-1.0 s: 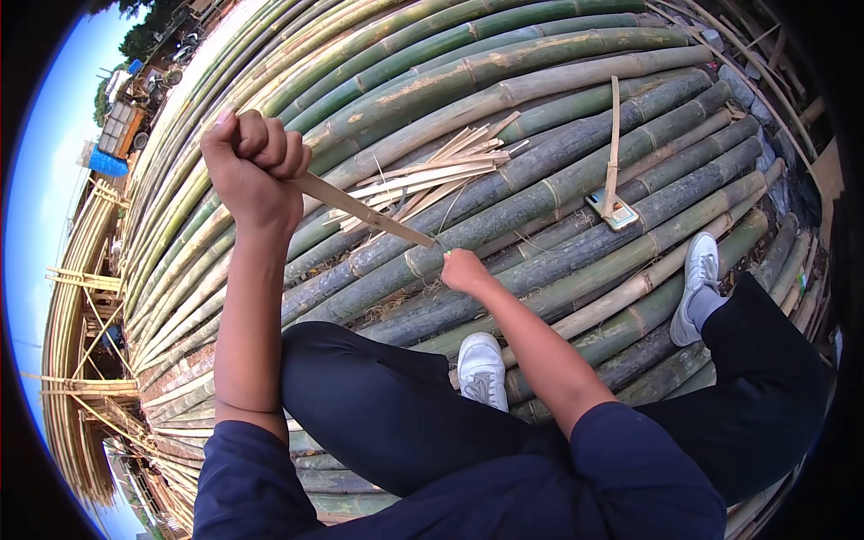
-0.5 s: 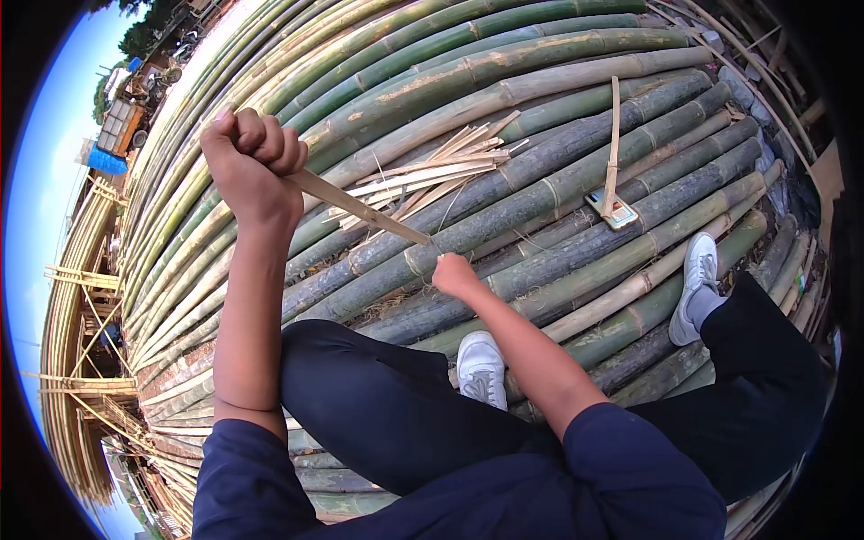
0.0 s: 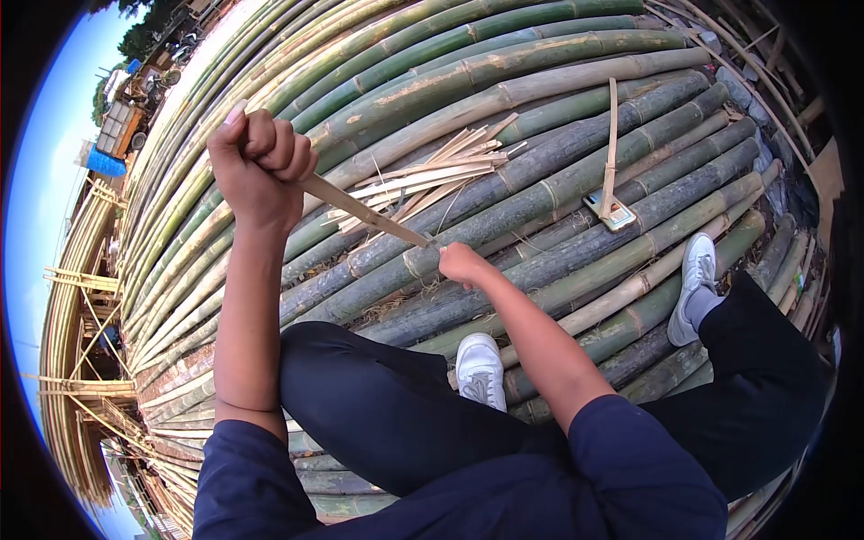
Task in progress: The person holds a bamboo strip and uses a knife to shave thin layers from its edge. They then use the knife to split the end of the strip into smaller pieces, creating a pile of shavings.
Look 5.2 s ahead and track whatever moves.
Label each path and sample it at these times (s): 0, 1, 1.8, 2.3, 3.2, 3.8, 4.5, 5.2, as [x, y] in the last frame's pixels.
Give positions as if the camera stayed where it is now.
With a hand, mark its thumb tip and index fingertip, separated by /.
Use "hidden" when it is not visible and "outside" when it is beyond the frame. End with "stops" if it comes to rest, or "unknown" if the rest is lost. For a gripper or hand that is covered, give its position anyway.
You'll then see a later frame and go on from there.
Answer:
small green-handled knife: [436, 244] [428, 242] [433, 250] [465, 221] [453, 247] [452, 252] [452, 249] [437, 236]
left hand: [231, 109]/[248, 159] [243, 108]/[256, 162] [269, 111]/[276, 161] [219, 119]/[233, 169] [223, 134]/[266, 163] [222, 128]/[261, 156] [220, 131]/[260, 157] [217, 122]/[262, 157]
right hand: [440, 252]/[448, 268] [429, 248]/[434, 268] [434, 258]/[443, 273] [469, 229]/[472, 246] [455, 253]/[459, 268] [449, 253]/[453, 263] [452, 249]/[457, 262] [444, 239]/[447, 256]

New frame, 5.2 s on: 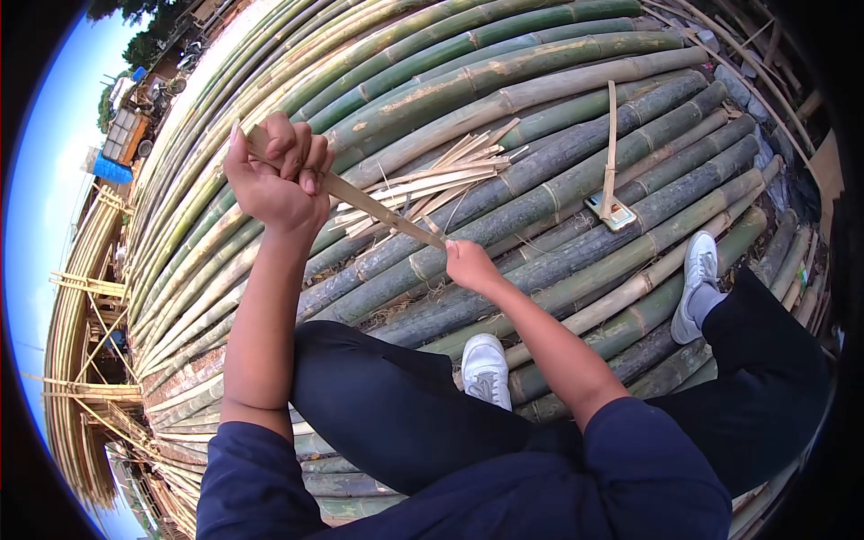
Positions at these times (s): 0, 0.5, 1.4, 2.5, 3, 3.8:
small green-handled knife: [441, 238] [431, 227] [423, 215] [444, 222] [428, 230] [420, 227]
left hand: [234, 127]/[275, 159] [247, 112]/[280, 158] [238, 119]/[270, 162] [246, 117]/[281, 162] [240, 122]/[275, 165] [232, 134]/[262, 181]
right hand: [448, 241]/[452, 258] [443, 236]/[453, 259] [435, 218]/[445, 244] [453, 228]/[461, 250] [435, 235]/[446, 253] [431, 243]/[438, 252]

